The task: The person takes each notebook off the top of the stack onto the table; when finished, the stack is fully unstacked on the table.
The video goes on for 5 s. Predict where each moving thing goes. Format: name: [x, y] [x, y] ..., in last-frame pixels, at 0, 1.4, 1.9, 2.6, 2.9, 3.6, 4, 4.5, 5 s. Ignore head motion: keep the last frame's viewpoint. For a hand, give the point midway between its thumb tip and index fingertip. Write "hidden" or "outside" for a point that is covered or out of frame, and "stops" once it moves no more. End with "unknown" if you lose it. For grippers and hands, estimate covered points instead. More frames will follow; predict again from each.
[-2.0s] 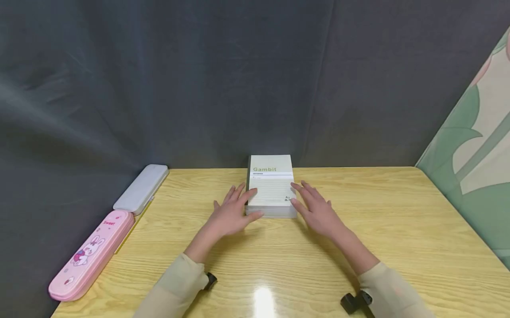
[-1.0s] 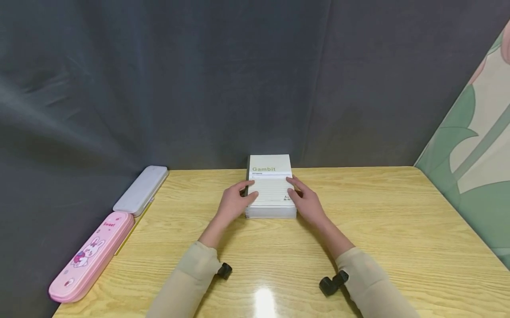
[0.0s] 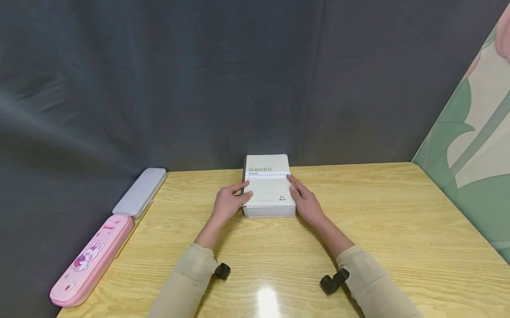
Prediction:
beige Gambit notebook: [268, 179] [231, 188] [213, 195] [193, 199] [185, 199] [180, 199] stops
left hand: [255, 187] [215, 195] [196, 200] [177, 205] [170, 206] [164, 206] stops

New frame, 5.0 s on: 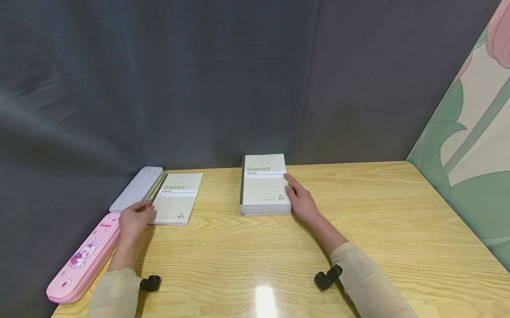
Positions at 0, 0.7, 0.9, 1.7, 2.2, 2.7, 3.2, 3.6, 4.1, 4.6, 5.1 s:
left hand: [158, 205] [165, 197] [175, 195] [206, 190] [227, 190] [242, 188] [252, 189] [254, 190] [252, 190] [247, 188] [243, 190]

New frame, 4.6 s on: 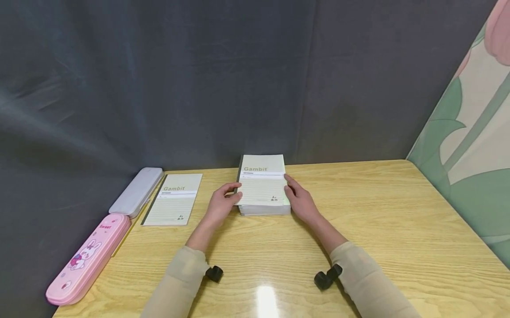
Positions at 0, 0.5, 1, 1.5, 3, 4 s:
beige Gambit notebook: [262, 179] [257, 182] [251, 185] [238, 187] [217, 198] [219, 197]
left hand: [247, 189] [243, 191] [235, 193] [222, 195] [203, 204] [210, 206]

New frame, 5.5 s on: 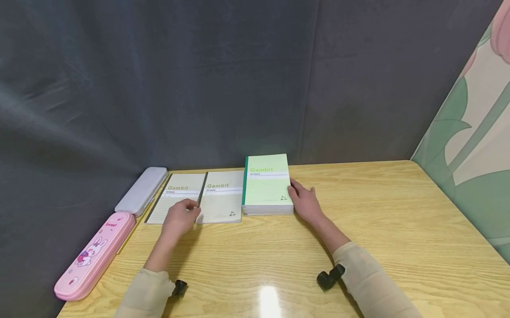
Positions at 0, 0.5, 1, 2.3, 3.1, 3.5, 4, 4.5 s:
green Gambit notebook: [267, 179] [267, 179] [267, 179] [268, 179] [270, 179] [273, 180] [280, 179] [294, 180]
left hand: [205, 207] [216, 199] [231, 195] [254, 187] stops
right hand: [297, 182] [297, 182] [296, 182] [292, 183] [295, 182] [300, 183] [307, 183] [320, 186]

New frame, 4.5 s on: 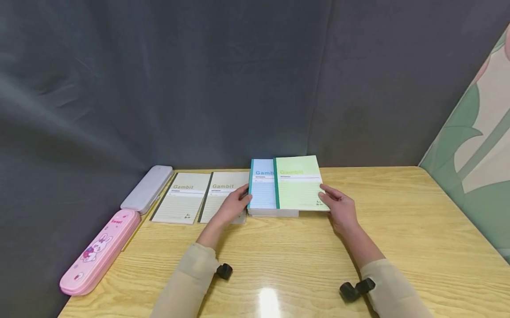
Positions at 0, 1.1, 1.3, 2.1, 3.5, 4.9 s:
green Gambit notebook: [300, 183] [320, 185] [323, 186] [322, 190] [313, 197] [313, 197]
right hand: [326, 190] [345, 190] [348, 191] [347, 193] [334, 190] [298, 194]

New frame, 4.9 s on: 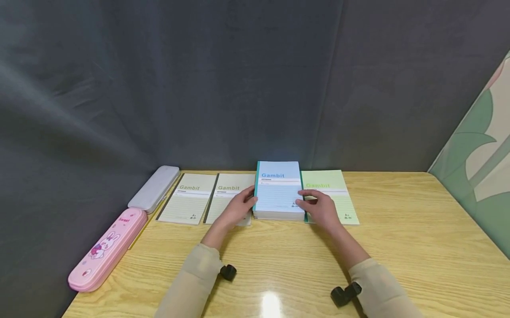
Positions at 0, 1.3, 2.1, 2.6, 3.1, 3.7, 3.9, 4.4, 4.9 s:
blue Gambit notebook: [279, 185] [306, 189] [341, 196] [360, 200] [370, 200] [380, 200] [379, 199] stops
right hand: [304, 197] [336, 198] [369, 205] [393, 211] [404, 210] [410, 208] unknown

